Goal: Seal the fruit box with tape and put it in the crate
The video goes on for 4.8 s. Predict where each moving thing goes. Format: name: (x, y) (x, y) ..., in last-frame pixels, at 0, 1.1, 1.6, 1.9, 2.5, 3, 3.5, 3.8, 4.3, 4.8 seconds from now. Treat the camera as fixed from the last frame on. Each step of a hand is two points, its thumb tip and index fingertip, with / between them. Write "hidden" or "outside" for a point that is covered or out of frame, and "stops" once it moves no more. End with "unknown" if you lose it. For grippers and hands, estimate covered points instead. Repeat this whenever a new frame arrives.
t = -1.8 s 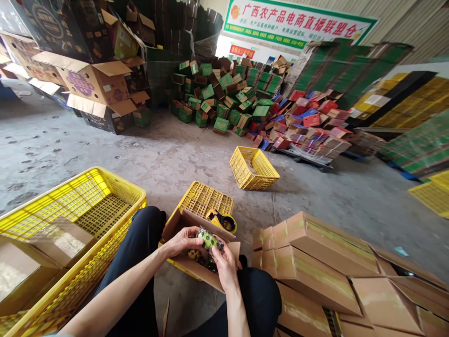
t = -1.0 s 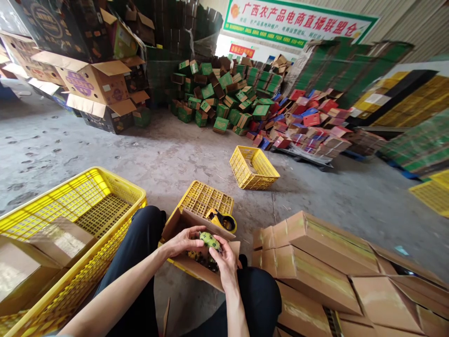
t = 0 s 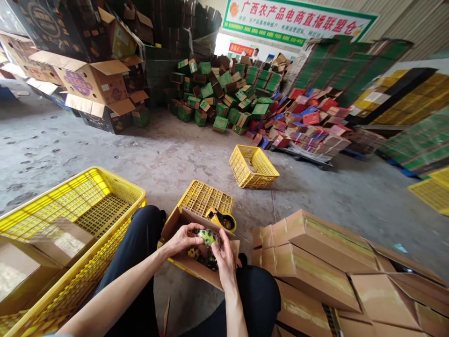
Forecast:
left hand: (203, 241)/(204, 229) (202, 236)/(205, 221) (210, 237)/(216, 227) (207, 238)/(214, 232) (204, 234)/(210, 224) (203, 231)/(206, 226) (202, 235)/(204, 223) (203, 237)/(208, 220) (202, 235)/(205, 229) (203, 239)/(205, 230)
right hand: (214, 243)/(221, 228) (213, 244)/(217, 232) (226, 241)/(226, 233) (221, 241)/(222, 234) (220, 240)/(219, 234) (215, 245)/(216, 236) (218, 240)/(215, 233) (219, 241)/(218, 237) (218, 242)/(218, 239) (216, 240)/(215, 231)

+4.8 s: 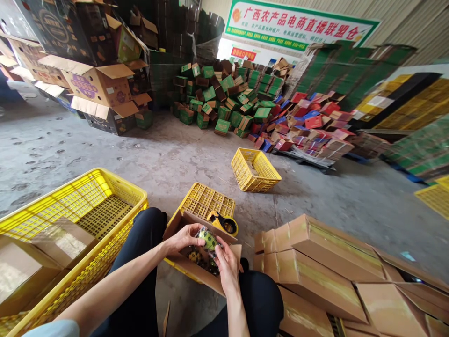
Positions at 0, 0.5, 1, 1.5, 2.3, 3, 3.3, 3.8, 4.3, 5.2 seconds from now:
green spotted toy fruit in clear wrapper: (208, 240) (206, 242) (215, 239) (206, 235) (213, 244) (213, 240) (209, 239) (217, 237) (203, 232) (211, 241)
right hand: (217, 244)/(217, 235) (208, 251)/(209, 239) (212, 246)/(218, 235) (215, 246)/(215, 236) (228, 244)/(226, 245) (223, 244)/(222, 237) (216, 245)/(219, 236) (215, 245)/(218, 234) (213, 248)/(213, 236) (224, 242)/(220, 239)

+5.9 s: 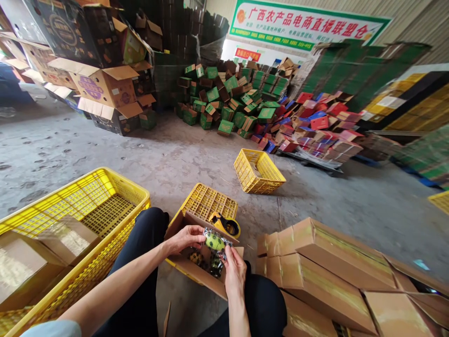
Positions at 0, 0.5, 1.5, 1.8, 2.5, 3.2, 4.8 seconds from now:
left hand: (206, 239)/(207, 235) (206, 239)/(202, 236) (206, 236)/(203, 234) (205, 237)/(206, 226) (206, 240)/(209, 235) (206, 233)/(202, 236) (205, 243)/(208, 224)
right hand: (227, 247)/(224, 244) (221, 247)/(219, 240) (215, 255)/(215, 249) (233, 251)/(231, 242) (221, 248)/(218, 244) (225, 246)/(219, 243) (219, 247)/(219, 237)

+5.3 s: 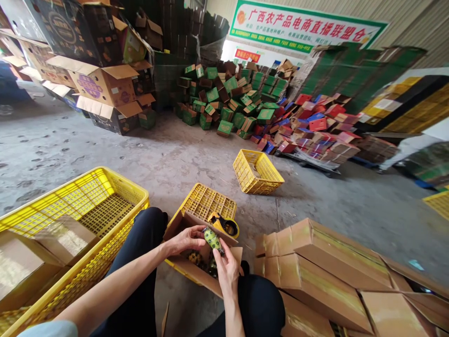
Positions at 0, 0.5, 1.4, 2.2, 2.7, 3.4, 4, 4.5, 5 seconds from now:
green spotted toy fruit in clear wrapper: (213, 240) (209, 241) (212, 241) (210, 251) (212, 248) (212, 241) (213, 245) (210, 238) (210, 242)
left hand: (204, 244)/(208, 228) (205, 245)/(206, 232) (206, 242)/(209, 232) (207, 248)/(208, 242) (205, 245)/(209, 233) (204, 243)/(206, 234) (205, 245)/(208, 231) (204, 239)/(205, 222) (205, 245)/(209, 235)

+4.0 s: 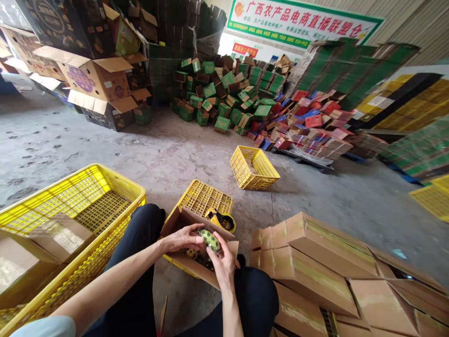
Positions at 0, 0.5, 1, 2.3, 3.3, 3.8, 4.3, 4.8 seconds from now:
left hand: (202, 240)/(206, 226) (201, 234)/(202, 218) (202, 239)/(206, 230) (204, 242)/(205, 237) (198, 222)/(203, 231) (201, 231)/(204, 227) (201, 240)/(206, 221) (201, 234)/(204, 230)
right hand: (209, 246)/(214, 233) (216, 244)/(223, 230) (219, 241)/(217, 237) (211, 242)/(217, 230) (220, 241)/(218, 237) (220, 240)/(217, 233) (217, 242)/(218, 234) (215, 242)/(217, 233)

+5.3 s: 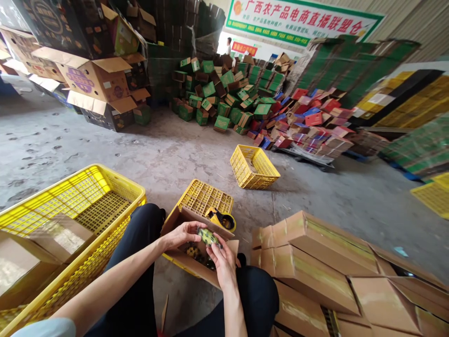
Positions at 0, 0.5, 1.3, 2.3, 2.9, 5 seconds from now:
green spotted toy fruit in clear wrapper: (208, 237) (207, 236) (208, 246) (198, 253) stops
yellow spotted toy fruit in clear wrapper: (192, 252) (192, 252) (192, 252) (198, 237) (207, 238) (202, 234)
left hand: (201, 240)/(207, 227) (200, 232)/(205, 220) (199, 227)/(201, 220) (196, 221)/(199, 216) (202, 225)/(200, 229) (201, 227)/(201, 232)
right hand: (213, 243)/(215, 233) (217, 243)/(219, 227) (209, 246)/(208, 238) (204, 236)/(207, 240) (221, 231)/(210, 232) unknown

